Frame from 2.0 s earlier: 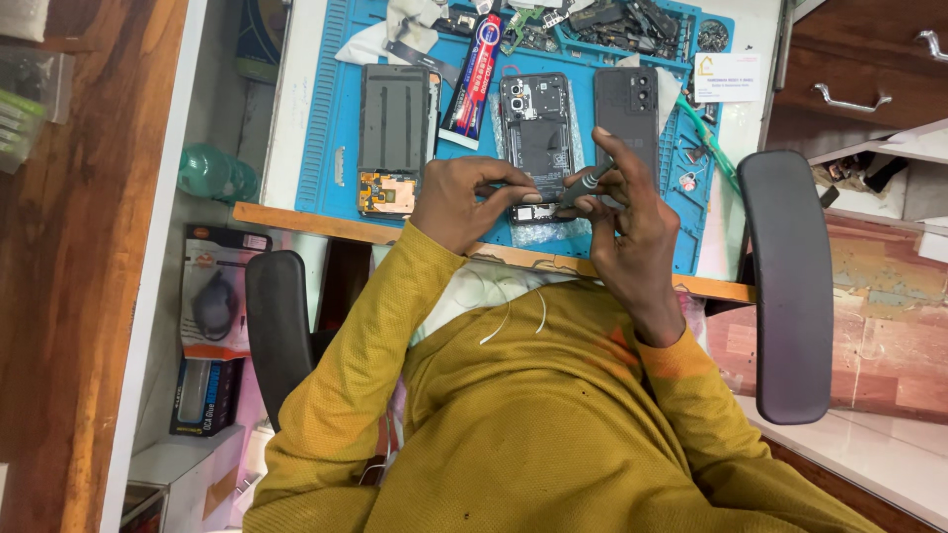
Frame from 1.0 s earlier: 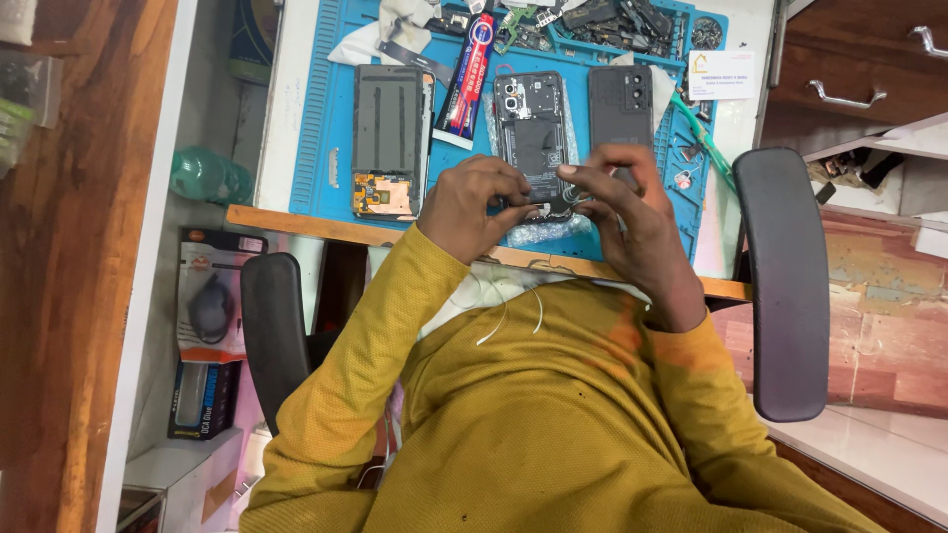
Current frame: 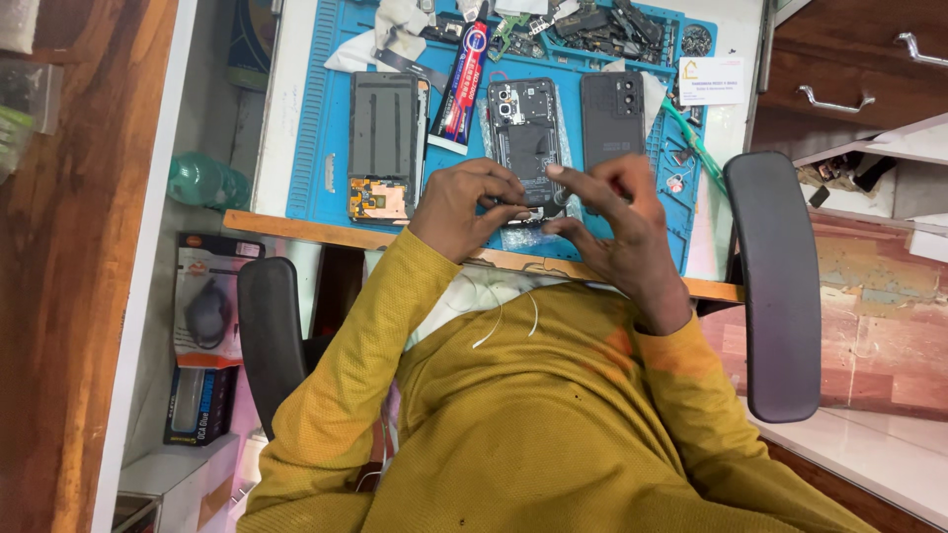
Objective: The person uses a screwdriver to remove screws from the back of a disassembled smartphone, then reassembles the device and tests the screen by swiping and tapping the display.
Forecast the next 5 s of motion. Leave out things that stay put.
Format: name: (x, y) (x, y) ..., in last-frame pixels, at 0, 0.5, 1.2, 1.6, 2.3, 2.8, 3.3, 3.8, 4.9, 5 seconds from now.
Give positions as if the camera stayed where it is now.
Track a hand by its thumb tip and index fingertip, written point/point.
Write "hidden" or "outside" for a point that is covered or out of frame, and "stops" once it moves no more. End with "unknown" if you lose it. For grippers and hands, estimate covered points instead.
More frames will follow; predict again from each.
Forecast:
gray precision screwdriver: (558, 197) (554, 201) (565, 177) (563, 180) (565, 189) (552, 198) (545, 202) stops
left hand: (527, 213)/(525, 201) (519, 203)/(523, 190) (528, 221)/(521, 204) (526, 218)/(521, 204) (523, 240)/(531, 198) (523, 240)/(530, 200) (521, 237)/(530, 199) (523, 236)/(523, 198) (526, 234)/(531, 180) (525, 232)/(531, 176)
right hand: (555, 224)/(559, 169) (554, 218)/(543, 175) (560, 190)/(609, 122) (558, 192)/(602, 123) (570, 203)/(588, 132) (559, 209)/(560, 153) (547, 219)/(545, 171) (547, 216)/(542, 169) (567, 213)/(537, 182) (554, 219)/(543, 178)

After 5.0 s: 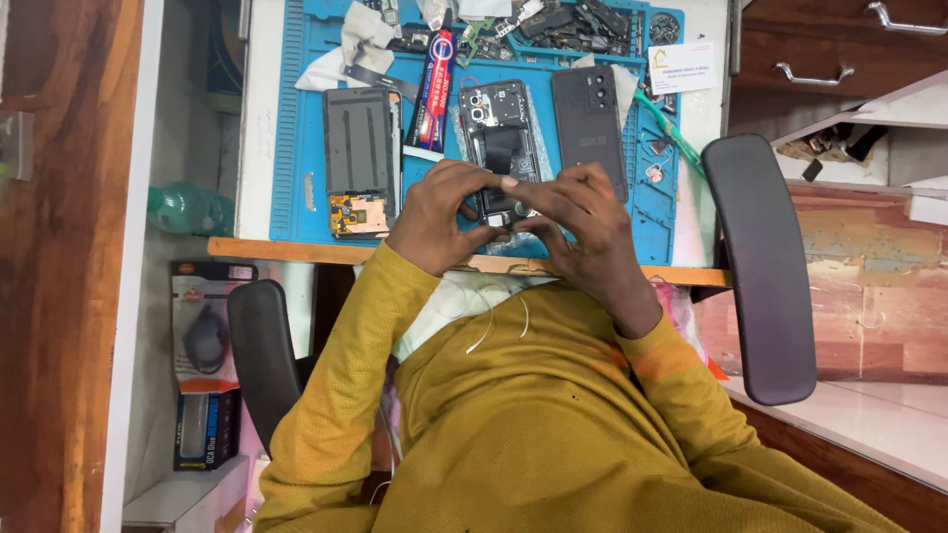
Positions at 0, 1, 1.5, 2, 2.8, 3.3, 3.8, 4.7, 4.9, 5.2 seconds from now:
gray precision screwdriver: (520, 209) (522, 205) (538, 182) (577, 165) (550, 190) (543, 190) (654, 121) (619, 142) stops
left hand: (503, 234)/(503, 179) (505, 237)/(504, 185) (507, 240)/(503, 187) (511, 227)/(506, 188) (528, 218)/(508, 185) (533, 215)/(503, 184) (534, 213)/(516, 187) (507, 207)/(463, 128) (512, 206)/(448, 134) (521, 220)/(483, 134)
right hand: (528, 219)/(510, 181) (518, 224)/(518, 174) (549, 190)/(565, 130) (572, 175)/(603, 107) (556, 199)/(547, 168) (564, 187)/(532, 165) (637, 121)/(691, 52) (555, 179)/(544, 158) (546, 190)/(544, 159) (565, 210)/(560, 158)

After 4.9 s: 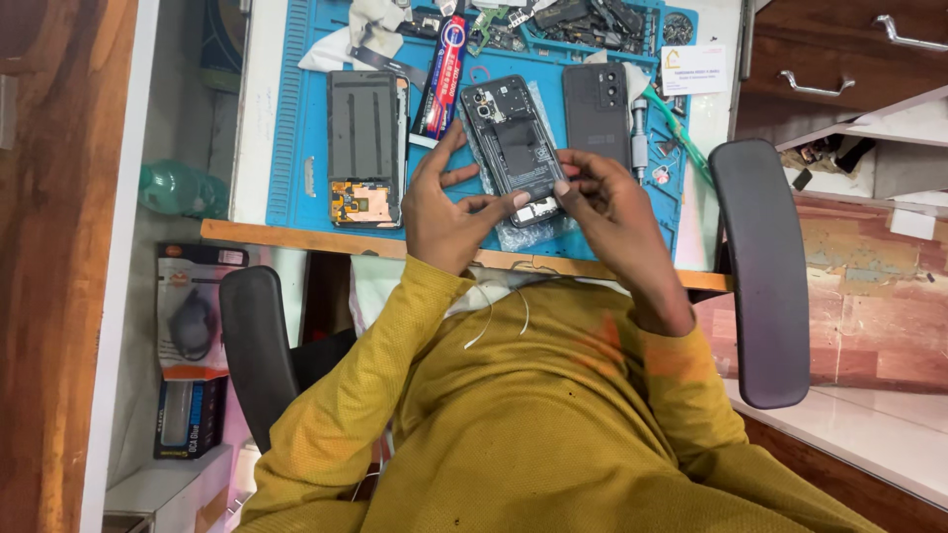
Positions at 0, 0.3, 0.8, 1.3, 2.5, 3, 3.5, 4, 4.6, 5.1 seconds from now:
smartphone with back cover removed: (512, 150) (525, 154) (504, 164) (479, 223) (561, 305) (501, 277) (499, 313) (525, 317) (531, 247) (493, 333)
left hand: (522, 200)/(460, 123) (534, 214)/(498, 124) (555, 253)/(521, 186) (576, 301)/(508, 242) (579, 299)/(551, 236) (554, 336)/(507, 257) (551, 326)/(515, 273) (563, 311)/(524, 245) (568, 280)/(518, 249) (571, 310)/(463, 260)
right hand: (556, 185)/(556, 154) (579, 206)/(574, 154) (629, 261)/(625, 172) (649, 277)/(637, 223) (634, 266)/(615, 246) (622, 262)/(609, 226) (627, 266)/(619, 239) (623, 264)/(608, 240) (610, 254)/(588, 221) (630, 207)/(621, 180)

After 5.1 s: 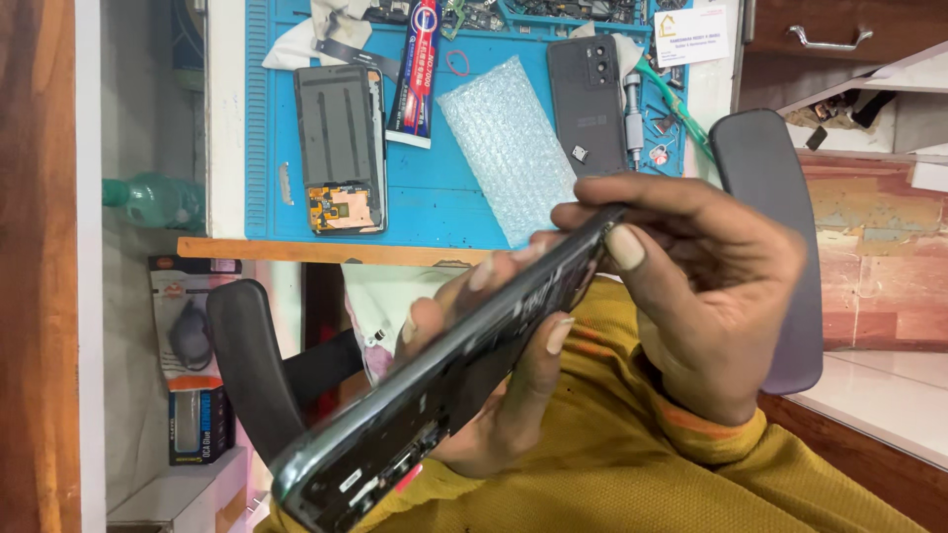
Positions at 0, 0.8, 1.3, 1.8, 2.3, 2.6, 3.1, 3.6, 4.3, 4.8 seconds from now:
smartphone with back cover removed: (459, 370) (555, 371) (537, 371) (486, 390) (508, 330) (522, 339) (497, 398) (481, 411) (713, 286) (716, 289)
left hand: (550, 331)/(418, 293) (496, 453)/(560, 322) (513, 414)/(559, 313) (587, 333)/(517, 247) (584, 353)/(469, 189) (606, 348)/(475, 176) (665, 369)/(465, 247) (644, 379)/(472, 270) (571, 297)/(557, 199) (662, 265)/(650, 194)
right hand: (608, 218)/(598, 185) (647, 247)/(630, 202) (635, 254)/(631, 224) (647, 240)/(635, 216) (746, 272)/(709, 236) (765, 289)/(723, 248) (767, 307)/(737, 269) (735, 303)/(711, 245) (804, 219)/(744, 218) (774, 258)/(730, 237)

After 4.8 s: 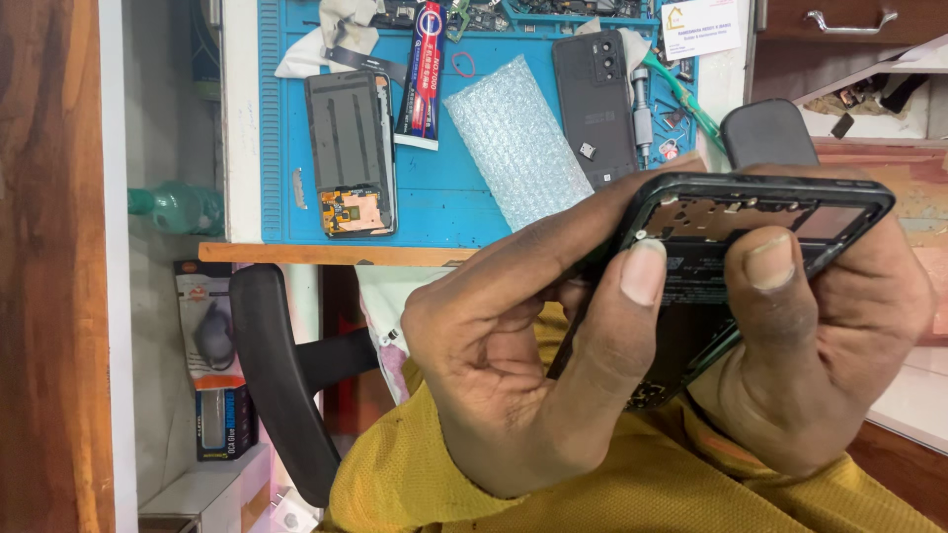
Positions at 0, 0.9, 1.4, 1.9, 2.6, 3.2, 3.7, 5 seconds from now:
smartphone with back cover removed: (704, 289) (689, 282) (677, 278) (666, 277) (651, 280) (633, 274) (663, 282) (586, 286)
left hand: (638, 265)/(630, 191) (636, 245)/(636, 184) (627, 243)/(630, 182) (611, 245)/(609, 189) (593, 248)/(590, 188) (589, 226)/(582, 166) (619, 239)/(620, 182) (410, 234)/(420, 212)
right hand: (767, 256)/(728, 232) (747, 246)/(723, 226) (733, 238)/(720, 225) (720, 247)/(704, 234) (702, 249)/(680, 212) (683, 225)/(659, 213) (725, 246)/(696, 213) (610, 200)/(565, 198)

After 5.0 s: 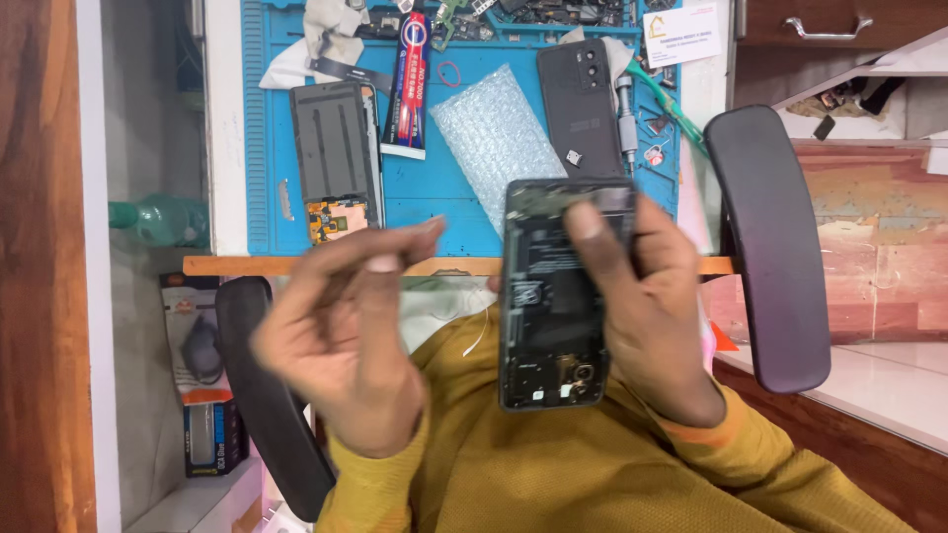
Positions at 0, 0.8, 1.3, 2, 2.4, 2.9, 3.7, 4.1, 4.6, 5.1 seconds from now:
smartphone with back cover removed: (563, 293) (564, 292) (459, 233) (486, 233) (520, 244) (515, 250) (370, 198) (377, 196) stops
left hand: (389, 248)/(398, 225) (565, 339)/(607, 324) (436, 225)/(426, 205) (469, 204)/(477, 205) (452, 237)/(447, 203) (408, 230)/(530, 207) (246, 208)/(397, 130) (250, 206)/(405, 129) (262, 205)/(403, 125) (265, 204)/(411, 126)
right hand: (582, 210)/(541, 209) (559, 177)/(520, 193) (548, 218)/(477, 162) (562, 199)/(472, 221) (602, 201)/(504, 222) (624, 171)/(544, 196) (476, 281)/(470, 286) (476, 281)/(473, 286) (481, 284)/(481, 291) (477, 278)/(479, 298)

